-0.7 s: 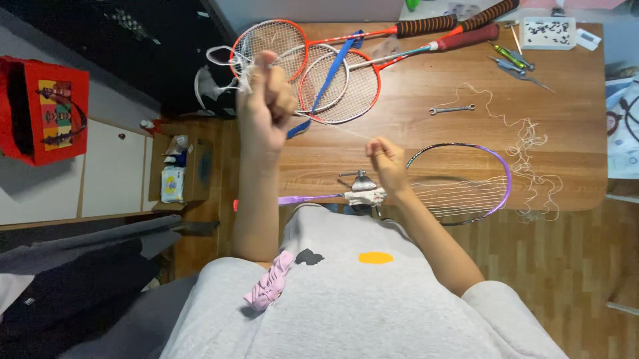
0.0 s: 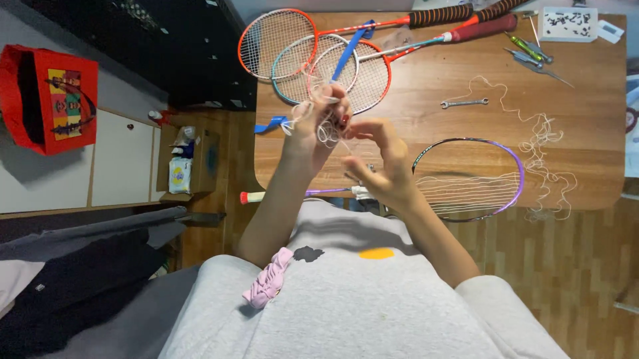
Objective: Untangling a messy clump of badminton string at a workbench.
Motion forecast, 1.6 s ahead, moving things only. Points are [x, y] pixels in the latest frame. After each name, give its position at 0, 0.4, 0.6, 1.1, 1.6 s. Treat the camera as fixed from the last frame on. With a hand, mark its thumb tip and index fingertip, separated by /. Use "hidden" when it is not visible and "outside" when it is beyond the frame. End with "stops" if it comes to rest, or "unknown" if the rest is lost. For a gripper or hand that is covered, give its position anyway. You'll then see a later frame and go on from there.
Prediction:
tangled clump of white badminton string: [319, 115] [358, 121] [374, 126] [290, 119] [315, 132]
left hand: [320, 89]/[338, 94] [361, 129]/[352, 90] [352, 129]/[354, 118] [271, 119]/[273, 109] [311, 134]/[293, 89]
right hand: [344, 156]/[353, 125] [364, 132]/[366, 131] [362, 133]/[366, 123] [467, 112]/[458, 122] [357, 145]/[349, 127]

